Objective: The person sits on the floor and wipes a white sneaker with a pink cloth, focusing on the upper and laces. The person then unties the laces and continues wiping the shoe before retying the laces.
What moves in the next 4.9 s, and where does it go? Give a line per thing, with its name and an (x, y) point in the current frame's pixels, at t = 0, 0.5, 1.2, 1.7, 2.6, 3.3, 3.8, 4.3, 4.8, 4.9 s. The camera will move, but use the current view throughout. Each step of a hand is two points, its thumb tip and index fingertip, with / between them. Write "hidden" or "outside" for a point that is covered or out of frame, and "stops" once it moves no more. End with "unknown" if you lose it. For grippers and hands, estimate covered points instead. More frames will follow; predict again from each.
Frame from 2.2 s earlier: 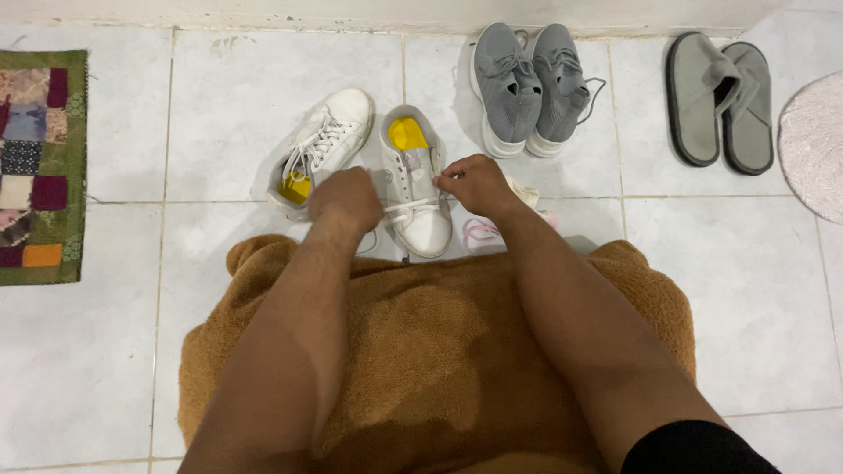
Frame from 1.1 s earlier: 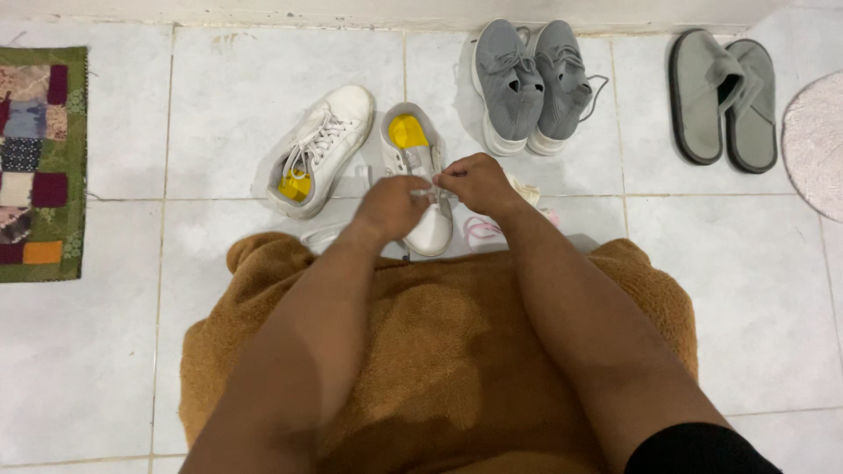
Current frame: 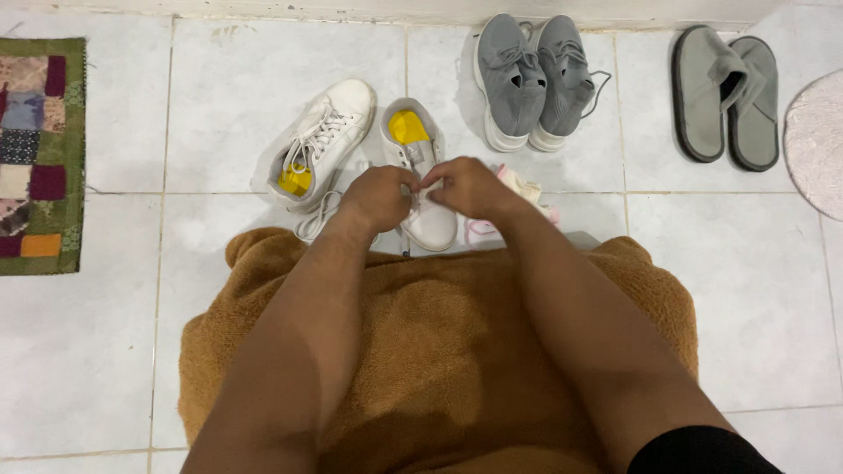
white shoelace: (411, 200) (415, 202) (406, 215) (419, 204) (428, 191) (429, 196) (430, 194) (424, 202) stops
left hand: (411, 200)/(419, 191) (411, 192)/(404, 188) (405, 194)/(406, 188) (409, 194)/(407, 187) (409, 195)/(407, 188) (412, 209)/(411, 166) (404, 206)/(382, 139) (407, 192)/(401, 201) (412, 180)/(393, 198) (417, 188)/(398, 206)
right hand: (435, 197)/(430, 186) (428, 201)/(424, 197) (421, 211)/(421, 206) (442, 179)/(437, 168) (448, 167)/(442, 170) (438, 189)/(434, 192) (434, 187)/(431, 193) (433, 193)/(435, 188) (425, 205)/(420, 200) (425, 204)/(422, 202)

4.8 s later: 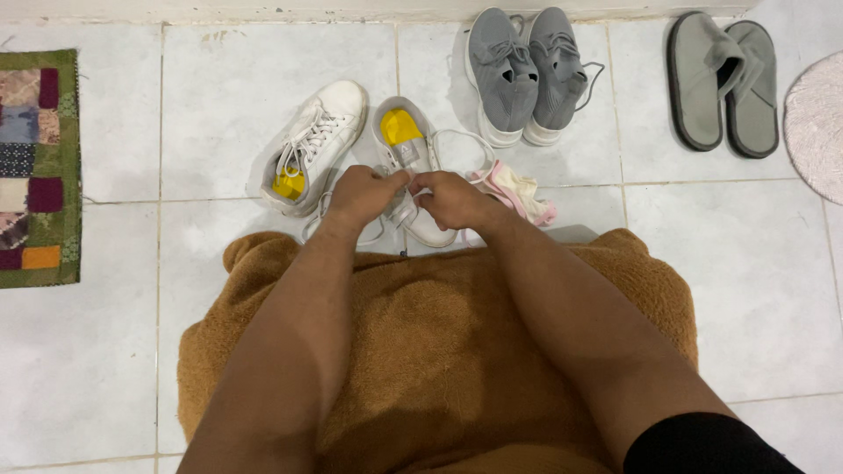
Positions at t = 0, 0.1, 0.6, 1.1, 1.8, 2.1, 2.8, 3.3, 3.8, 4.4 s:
white shoelace: (411, 205) (411, 204) (453, 186) (433, 199) (413, 207) (430, 182) (419, 199) (431, 186) (436, 179) (444, 172)
left hand: (403, 178)/(385, 196) (408, 186)/(391, 204) (399, 191)/(387, 206) (410, 222)/(397, 217) (402, 202)/(393, 206) (394, 206)/(390, 207) (409, 213)/(399, 206) stops
right hand: (417, 203)/(412, 198) (416, 201)/(414, 199) (479, 137)/(483, 118) (442, 210)/(470, 214) (419, 217)/(415, 206) (442, 170)/(446, 166) (418, 209)/(412, 212) (444, 182)/(429, 168) (445, 181)/(434, 183) (458, 162)/(453, 165)

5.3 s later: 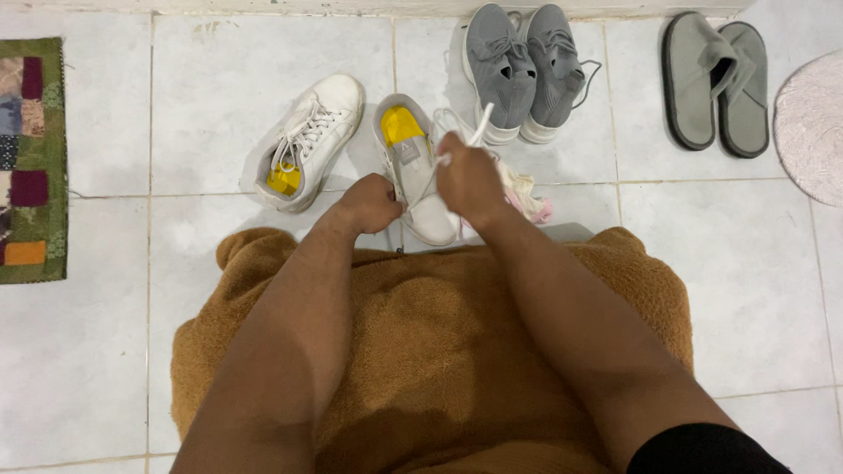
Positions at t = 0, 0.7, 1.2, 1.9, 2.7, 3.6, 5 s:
white shoelace: (449, 155) (460, 150) (414, 166) (412, 183) (414, 163) (444, 177) (470, 146)
left hand: (399, 208)/(389, 207) (399, 211)/(394, 212) (409, 180)/(412, 145) (342, 170)/(324, 174) (438, 201)/(417, 189) (438, 214)/(433, 201) (414, 183)/(423, 177)
right hand: (444, 166)/(438, 154) (467, 133)/(464, 134) (428, 190)/(410, 187) (449, 174)/(447, 164) (426, 160)/(421, 164) (445, 198)/(453, 199) (431, 201)/(435, 199)

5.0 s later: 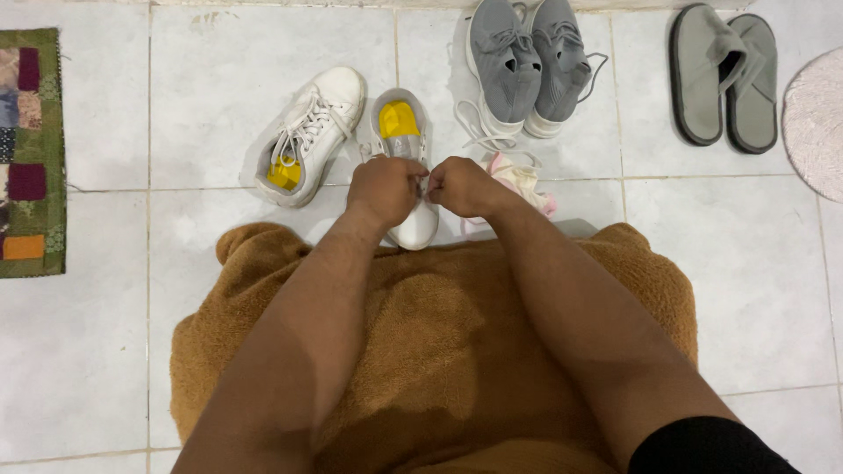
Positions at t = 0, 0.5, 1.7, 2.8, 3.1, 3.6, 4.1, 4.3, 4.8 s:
white sneaker with yellow insole: (404, 167) (404, 171) (411, 168) (412, 157) (421, 149) (404, 163) stops
white shoelace: (472, 142) (476, 157) (487, 147) (470, 141) (457, 166) (454, 149) (484, 134) (481, 126) (473, 123)
left hand: (415, 180)/(424, 175) (391, 187)/(396, 174) (412, 215)/(409, 207) (390, 192)/(391, 188) (390, 206)/(376, 195) (401, 201)/(422, 184) (406, 188)/(410, 184) (401, 174)/(407, 151) (378, 167)/(360, 111)
right hand: (432, 199)/(436, 196) (505, 159)/(503, 163) (450, 187)/(448, 190) (461, 171)/(461, 175) (462, 163)/(463, 168) (459, 138)/(457, 151) (519, 86)/(515, 91) (503, 81)/(505, 76) (415, 184)/(410, 137)

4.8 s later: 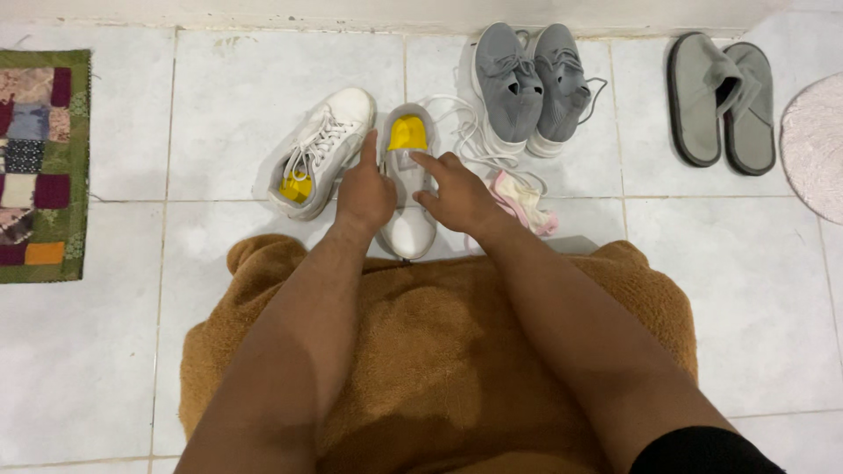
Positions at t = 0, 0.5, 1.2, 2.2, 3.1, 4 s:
white sneaker with yellow insole: (408, 180) (435, 193) (409, 176) (407, 171) (399, 178) (402, 182)
pink and white cloth: (520, 203) (520, 203) (520, 203) (411, 161) (415, 192) (426, 188)
left hand: (383, 180)/(367, 127) (406, 206)/(406, 157) (412, 171)/(404, 166) (407, 170)/(421, 162) (386, 174)/(390, 165) (384, 174)/(393, 175)
right hand: (418, 197)/(415, 151) (452, 196)/(434, 163) (467, 173)/(475, 148) (422, 178)/(411, 154) (434, 206)/(410, 191) (440, 205)/(428, 193)

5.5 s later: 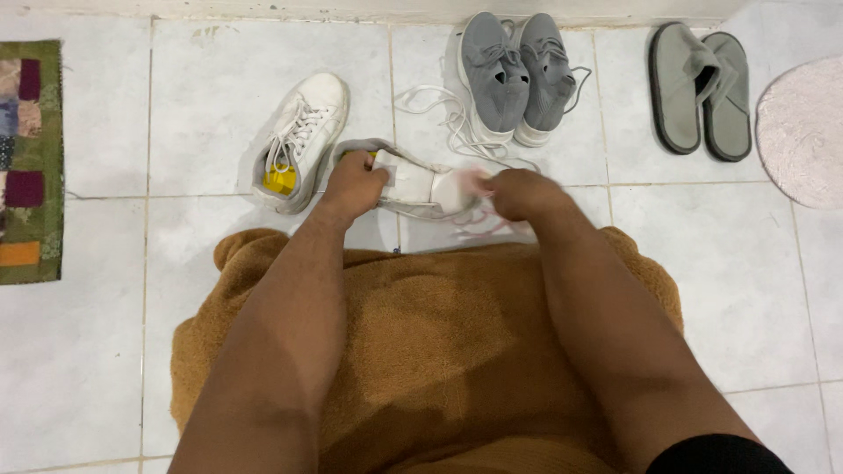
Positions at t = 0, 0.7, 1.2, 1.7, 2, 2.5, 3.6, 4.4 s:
pink and white cloth: (479, 191) (448, 202) (467, 146) (434, 180) (481, 176) (426, 189) (445, 172) (440, 186)
left hand: (385, 172)/(382, 175) (383, 161)/(384, 173) (374, 155)/(370, 162) (374, 161)/(367, 162) (373, 159)/(366, 163) (389, 181)/(369, 159) (392, 177)/(371, 163) (397, 177)/(372, 156)
right hand: (507, 195)/(476, 178) (450, 205)/(429, 201) (474, 170)/(462, 142) (470, 197)/(431, 173) (476, 199)/(465, 179) (443, 206)/(413, 193) (474, 212)/(452, 167) (448, 182)/(441, 166)

